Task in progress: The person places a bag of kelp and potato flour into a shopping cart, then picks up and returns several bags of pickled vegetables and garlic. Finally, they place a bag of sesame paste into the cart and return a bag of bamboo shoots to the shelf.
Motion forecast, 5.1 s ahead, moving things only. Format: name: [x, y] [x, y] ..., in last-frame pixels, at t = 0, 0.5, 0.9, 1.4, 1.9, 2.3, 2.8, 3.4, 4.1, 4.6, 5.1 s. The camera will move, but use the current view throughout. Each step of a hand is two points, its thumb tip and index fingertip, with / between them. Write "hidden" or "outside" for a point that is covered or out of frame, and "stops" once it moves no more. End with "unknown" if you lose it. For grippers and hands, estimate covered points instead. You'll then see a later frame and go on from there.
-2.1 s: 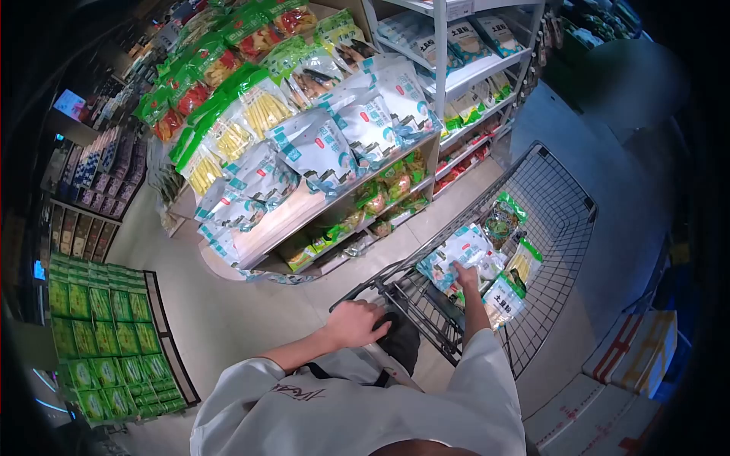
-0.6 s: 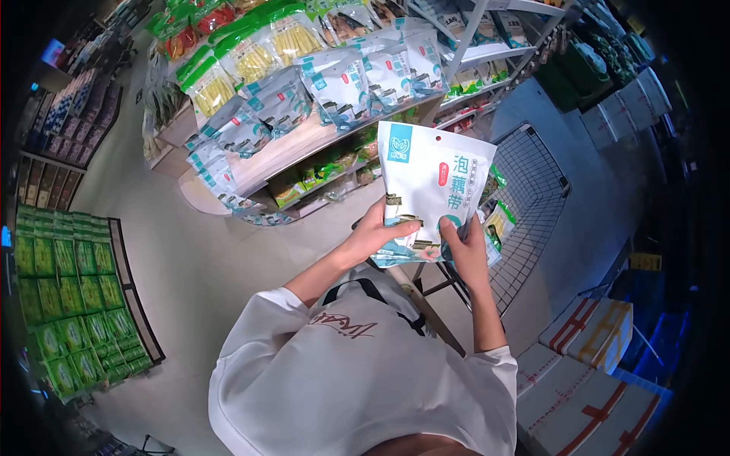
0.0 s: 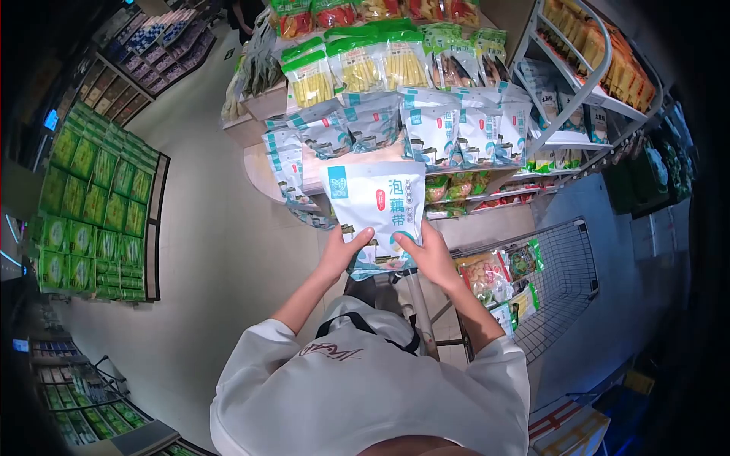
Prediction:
metal wire shopping cart: [525, 291] [525, 291] [525, 291] [507, 306] [501, 296] [502, 292] [513, 296] [554, 298] [554, 298] [546, 293] [553, 275]
white and teal pickled lotus root bag: [378, 214] [372, 126] [373, 127] stops
white and blue potato flour noodle bag: [501, 319] [501, 319] [501, 319] [501, 319] [501, 319] [504, 325] [503, 317] [532, 315] [543, 318] [520, 323] [534, 304]
left hand: [369, 229]/[368, 223] [369, 134]/[362, 132] [367, 148]/[356, 146] [437, 235]/[433, 238] [492, 318]/[496, 308] [478, 300]/[475, 294] [479, 304]/[476, 299] [516, 293]/[517, 282] [518, 297]/[513, 300] [476, 316]/[478, 304] [499, 301]/[499, 281]
right hand: [398, 236]/[401, 219] [387, 126]/[393, 121] [391, 147]/[402, 136] [484, 326]/[484, 325] [504, 340]/[510, 346] [491, 321]/[496, 337] [483, 327]/[488, 324] [517, 323]/[517, 319] [524, 328]/[524, 322] [510, 334]/[507, 329] [524, 315]/[523, 312]

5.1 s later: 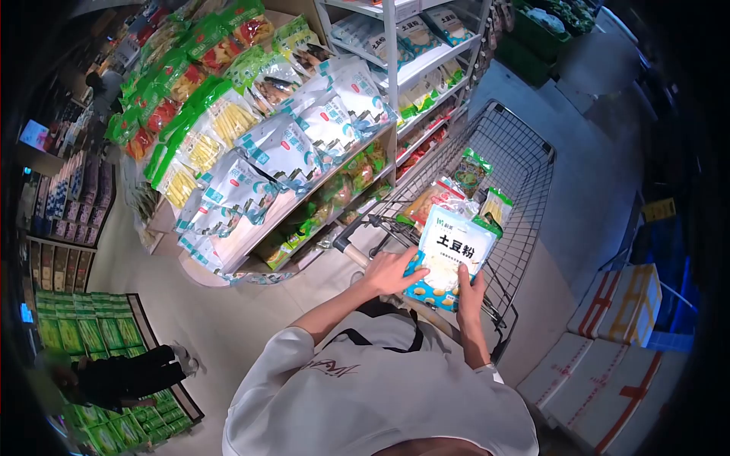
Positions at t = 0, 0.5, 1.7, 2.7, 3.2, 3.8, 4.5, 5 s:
metal wire shopping cart: [473, 205] [479, 169] [484, 112] [478, 146] [464, 152] [464, 173] [492, 211] [485, 251]
white and blue potato flour noodle bag: [449, 260] [463, 218] [397, 57] [391, 54] stops
left hand: [423, 271]/[414, 252] [438, 226]/[430, 220] [408, 65]/[387, 63] [455, 185]/[444, 173] [431, 201]/[415, 208] [420, 232]/[405, 237] [439, 264]/[426, 271] [435, 316]/[421, 320]
right hand: [462, 266]/[464, 261] [472, 226]/[478, 223] [402, 62]/[407, 58] [483, 215]/[491, 191] [491, 234]/[493, 252] [480, 267]/[484, 281] [500, 296]/[500, 302] [497, 334]/[498, 337]

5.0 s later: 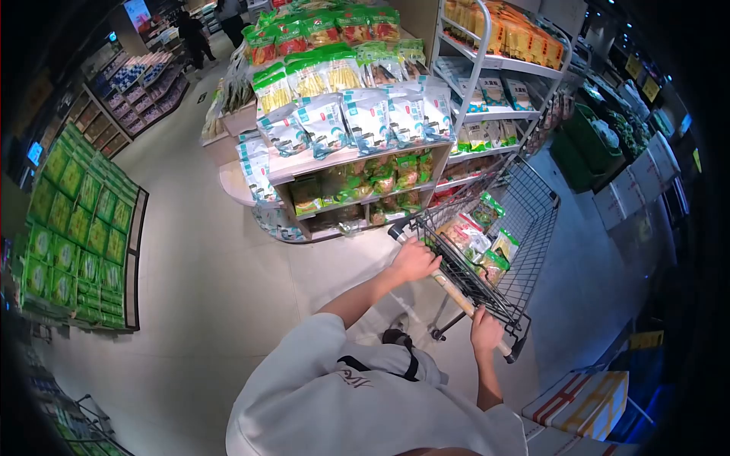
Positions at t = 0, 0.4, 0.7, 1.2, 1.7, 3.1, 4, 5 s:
metal wire shopping cart: [488, 245] [451, 270] [435, 284] [404, 305] [360, 321] [237, 354] [196, 330] [188, 297]
left hand: [438, 259]/[424, 263] [392, 303]/[379, 305] [358, 322]/[349, 326] [317, 354]/[310, 359] [288, 386]/[283, 391] [208, 420]/[203, 422] [181, 403]/[183, 409] [180, 373]/[183, 385]
right hand: [482, 307]/[481, 318] [446, 349]/[445, 359] [420, 370]/[420, 382] [383, 395]/[388, 402] [361, 413]/[368, 420] [251, 437]/[264, 441] [247, 393]/[264, 397] [225, 351]/[239, 356]

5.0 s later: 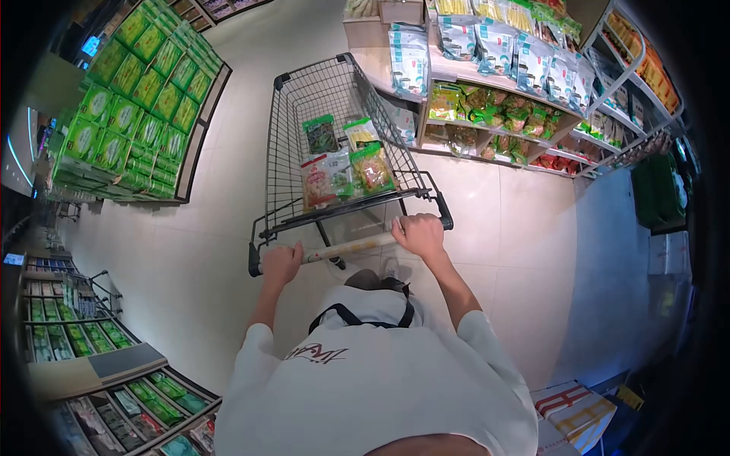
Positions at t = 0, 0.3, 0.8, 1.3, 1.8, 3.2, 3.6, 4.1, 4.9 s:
metal wire shopping cart: [340, 154] [333, 141] [303, 116] [273, 88] [262, 68] [261, 35] [254, 34] [261, 26] [275, 10]
left hand: [300, 244]/[292, 261] [300, 236]/[294, 252] [279, 202]/[277, 215] [259, 150]/[255, 164] [242, 117]/[239, 131] [233, 84]/[225, 84] [228, 78]/[223, 77] [229, 67]/[223, 66] [239, 42]/[235, 40]
right hand: [395, 222]/[407, 231] [394, 207]/[407, 215] [367, 175]/[381, 185] [333, 122]/[346, 131] [296, 105]/[325, 107] [277, 68]/[285, 69] [269, 65]/[275, 65] [263, 57]/[269, 59] [266, 35]/[271, 36]

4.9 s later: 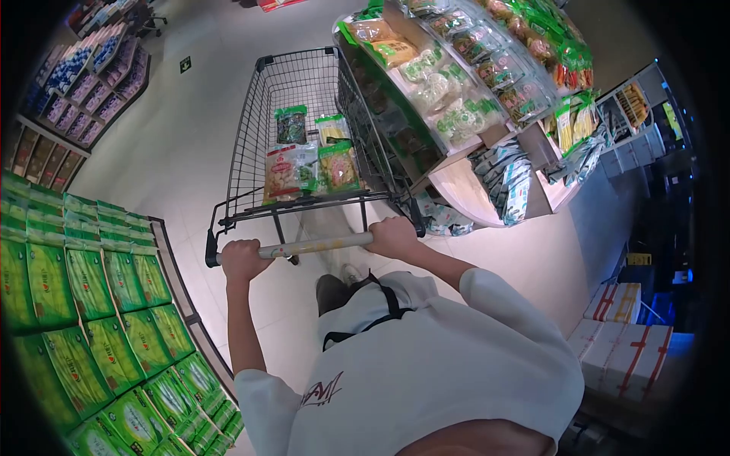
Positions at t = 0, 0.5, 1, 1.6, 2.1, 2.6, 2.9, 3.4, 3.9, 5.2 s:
metal wire shopping cart: [308, 142] [290, 118] [279, 104] [268, 96] [262, 83] [261, 73] [261, 66] [265, 54] [271, 42] [273, 38]
left hand: [275, 255]/[255, 254] [247, 199]/[229, 198] [228, 166]/[214, 163] [209, 145]/[195, 143] [198, 122]/[187, 119] [197, 100]/[184, 101] [197, 88]/[187, 89] [202, 70]/[193, 68] [207, 52]/[201, 49] [210, 30]/[205, 36]
right hand: [371, 243]/[378, 240] [333, 192]/[344, 188] [310, 156]/[320, 154] [279, 135]/[288, 134] [260, 112]/[268, 112] [249, 96]/[257, 95] [248, 86]/[254, 84] [247, 67]/[252, 65] [247, 48]/[252, 47] [238, 34]/[244, 35]

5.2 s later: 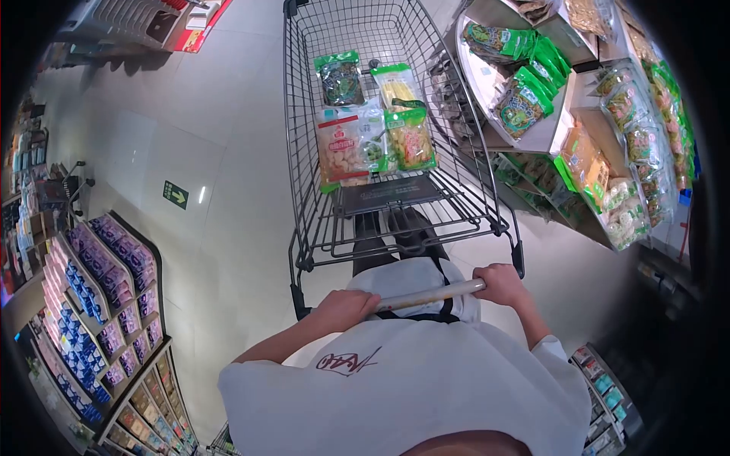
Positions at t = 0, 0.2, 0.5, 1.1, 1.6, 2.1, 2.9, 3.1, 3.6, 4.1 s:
metal wire shopping cart: [376, 131] [375, 133] [367, 118] stops
green bag of dark pickled beans: [340, 80] [340, 80] [340, 80] [337, 76] [336, 74] [339, 75] [335, 78] [336, 78] [357, 61] [426, 136]
left hand: [376, 302]/[366, 306] [368, 308]/[360, 299] [378, 123]/[372, 127] [336, 98]/[322, 96] [347, 88]/[319, 90] [345, 87]/[334, 93] [338, 99]/[327, 97] [336, 93]/[327, 95] [355, 72]/[345, 72] [413, 161]/[405, 142]
right hand: [476, 294]/[479, 284] [482, 293]/[481, 283] [428, 174]/[435, 172] [362, 95]/[369, 91] [348, 87]/[363, 88] [346, 87]/[348, 94] [345, 93]/[353, 94] [347, 89]/[361, 89] [366, 63]/[364, 75] [441, 158]/[431, 156]

